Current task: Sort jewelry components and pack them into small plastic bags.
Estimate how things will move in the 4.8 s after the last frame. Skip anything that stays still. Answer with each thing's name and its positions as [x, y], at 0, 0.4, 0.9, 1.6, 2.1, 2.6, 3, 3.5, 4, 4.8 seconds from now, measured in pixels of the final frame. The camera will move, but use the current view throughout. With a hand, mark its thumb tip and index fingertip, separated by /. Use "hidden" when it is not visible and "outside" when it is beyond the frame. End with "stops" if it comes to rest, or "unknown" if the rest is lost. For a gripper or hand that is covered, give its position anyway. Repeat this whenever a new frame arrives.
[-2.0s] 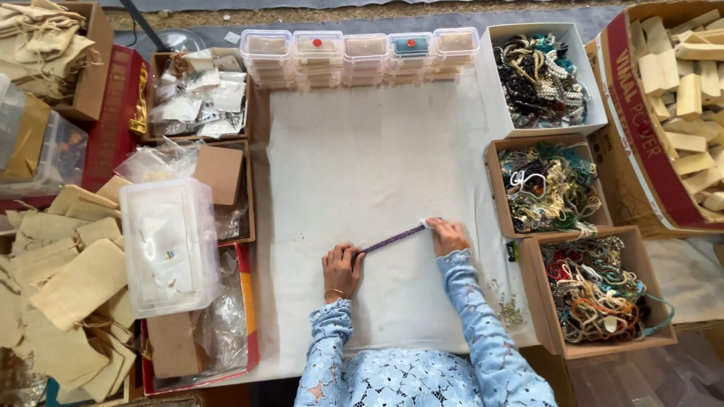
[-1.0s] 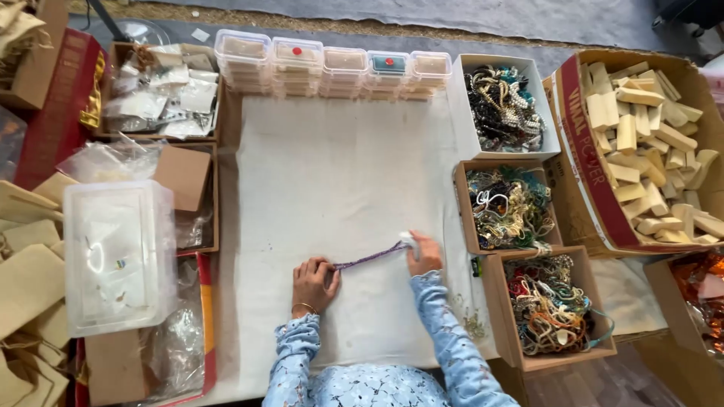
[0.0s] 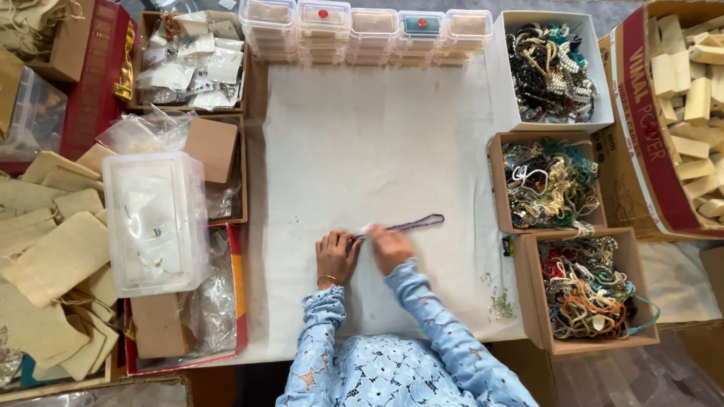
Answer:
purple bead necklace: [400, 227] [395, 230] [400, 226] [395, 228] [393, 229] [399, 228] [404, 226] [385, 226] [366, 255] [372, 232]
small white cloth: [369, 230] [434, 215] [376, 230] [361, 234] [460, 215] [464, 220] stops
left hand: [359, 242]/[352, 237] [359, 242]/[353, 238] [357, 243]/[351, 238] [352, 241]/[348, 236] [355, 241]/[349, 237] [357, 242]/[353, 236] [361, 241]/[355, 237] [345, 229]/[347, 233] [348, 264]/[359, 259] [363, 226]/[366, 223]
right hand: [377, 239]/[371, 227] [439, 224]/[435, 210] [388, 242]/[378, 227] [376, 246]/[364, 231] [450, 221]/[469, 201] [384, 265]/[381, 247] [387, 263]/[383, 244] [384, 274]/[385, 252] [389, 282]/[384, 270] [344, 326]/[335, 315]

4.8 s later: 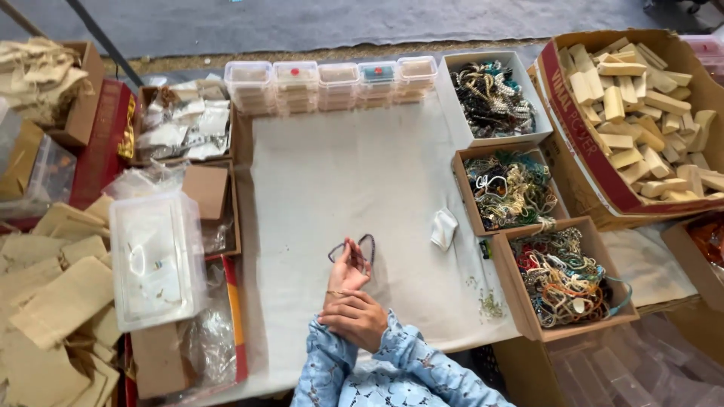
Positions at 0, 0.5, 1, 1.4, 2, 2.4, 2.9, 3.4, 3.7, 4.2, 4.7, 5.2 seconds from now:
purple bead necklace: [353, 249] [350, 248] [346, 247] [360, 260] [371, 262] [347, 251] [356, 251] [357, 252] [339, 255] [367, 260] [354, 259] [349, 255]
left hand: [344, 245]/[346, 241] [365, 245]/[371, 242] [333, 238]/[341, 230] [348, 238]/[350, 230] [366, 252]/[372, 254] [344, 239]/[351, 234] [356, 261]/[355, 251] [356, 249]/[363, 248] [337, 246]/[340, 242] [368, 267]/[372, 265] [352, 250]/[362, 249] [351, 252]/[355, 250]
right hand: [330, 329]/[320, 319] [367, 240]/[361, 229] [359, 258]/[359, 248] [363, 252]/[361, 246] [375, 245]/[375, 238] [357, 270]/[352, 260] [365, 251]/[358, 244] [366, 246]/[360, 245] [349, 270]/[349, 263] [371, 250]/[365, 244] [366, 257]/[363, 251] [361, 274]/[354, 265]

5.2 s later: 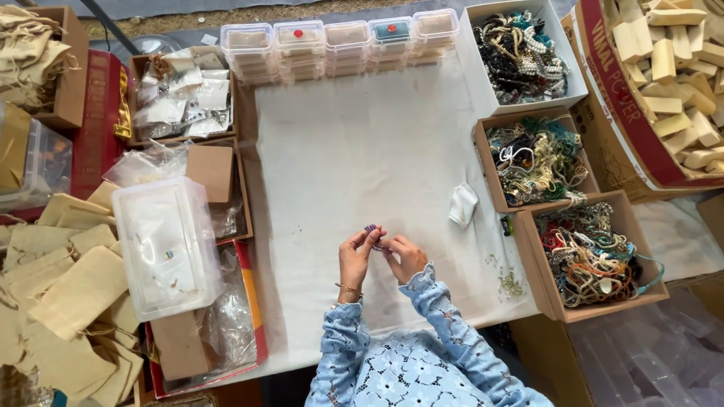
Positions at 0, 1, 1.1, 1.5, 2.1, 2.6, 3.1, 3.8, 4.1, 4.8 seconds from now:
purple bead necklace: [373, 234] [396, 237] [396, 238] [390, 230] [384, 227] [386, 232] [389, 239] [381, 245] [429, 241] [414, 238]
left hand: [376, 231]/[380, 228] [399, 246]/[401, 240] [399, 245]/[401, 242] [393, 234]/[398, 229] [376, 228]/[388, 223] [381, 232]/[391, 229] [368, 230]/[386, 241] [361, 234]/[377, 248] [294, 223]/[318, 222] [408, 251]/[412, 240]
right hand: [386, 253]/[379, 244] [407, 233]/[411, 228] [407, 235]/[407, 227] [411, 230]/[406, 223] [391, 240]/[393, 218] [384, 244]/[380, 219] [378, 245]/[373, 234] [377, 250]/[371, 244] [426, 235]/[424, 230] [425, 217]/[412, 219]

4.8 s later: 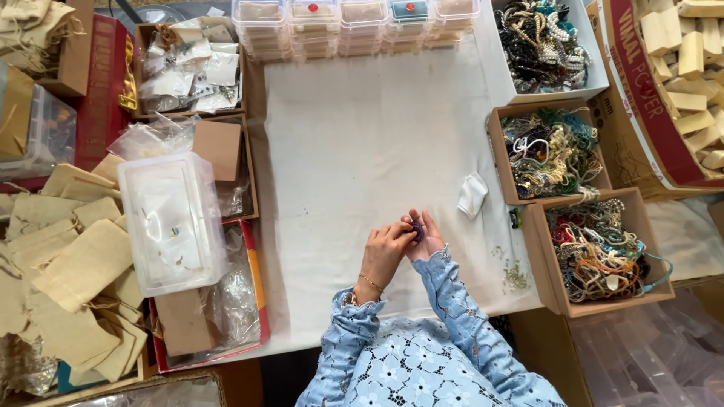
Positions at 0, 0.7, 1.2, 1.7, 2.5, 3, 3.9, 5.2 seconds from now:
purple bead necklace: [415, 232] [393, 228] [393, 229] [384, 213] [381, 185] [380, 182] [391, 186] [382, 194]
left hand: [409, 245]/[414, 234] [396, 231]/[379, 220] [393, 233]/[387, 224] [383, 218]/[379, 209] [387, 209]/[379, 193] [384, 205]/[376, 193] [378, 206]/[372, 195] [375, 209]/[369, 196]
right hand: [427, 210]/[413, 212] [408, 219]/[391, 214] [401, 232]/[397, 221] [393, 220]/[391, 210] [391, 200]/[389, 189] [392, 200]/[389, 191] [394, 213]/[399, 188] [387, 220]/[419, 182]

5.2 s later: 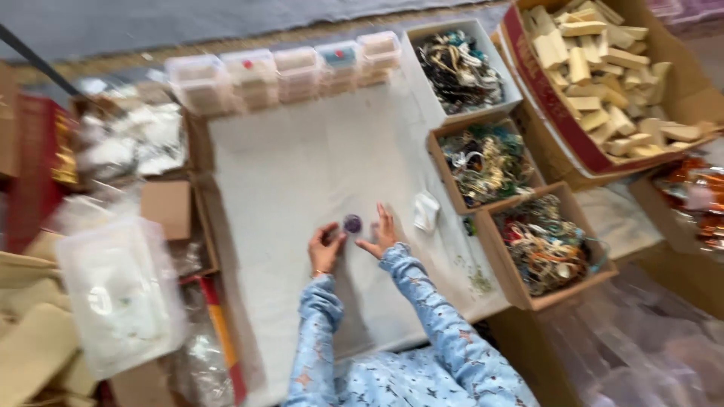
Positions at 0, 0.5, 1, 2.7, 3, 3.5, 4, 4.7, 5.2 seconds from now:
large clear plastic box lid: [119, 294] [119, 294] [119, 294] [119, 294] [119, 294] [119, 294] [119, 294] [107, 275] [22, 301]
left hand: [344, 234]/[336, 223] [338, 234]/[333, 223] [328, 217]/[325, 214] unknown
right hand: [357, 244]/[380, 202] [404, 238]/[429, 203] [380, 273]/[373, 252] [382, 260]/[371, 238] [381, 258]/[370, 237] [376, 254]/[365, 233] [377, 249]/[368, 230] [375, 240]/[372, 224] [374, 242]/[370, 224]

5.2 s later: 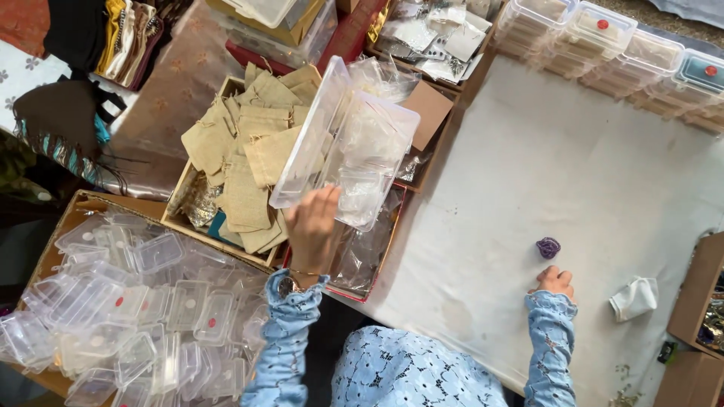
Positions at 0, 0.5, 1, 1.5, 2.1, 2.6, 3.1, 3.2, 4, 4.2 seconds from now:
large clear plastic box lid: [310, 133] [348, 139] [364, 165] stops
small clear plastic bag: hidden hidden [502, 284] [536, 309] [535, 317] [539, 320] [537, 307] [538, 304] hidden hidden
left hand: [324, 199]/[335, 183] [368, 210]/[370, 198] [478, 278]/[473, 269] [531, 305]/[531, 298] [525, 300]/[535, 304] [531, 311]/[531, 306] [476, 311]/[466, 288] [477, 312]/[468, 291] [493, 309]/[483, 287] [557, 338]/[567, 295]
right hand: [533, 292]/[544, 276] [530, 293]/[542, 277] [501, 292]/[513, 275] [549, 308]/[542, 303] [553, 315]/[546, 307] [556, 320]/[549, 310] [556, 310]/[553, 302] [556, 308]/[552, 300] [549, 304]/[557, 291] [547, 310]/[556, 297]

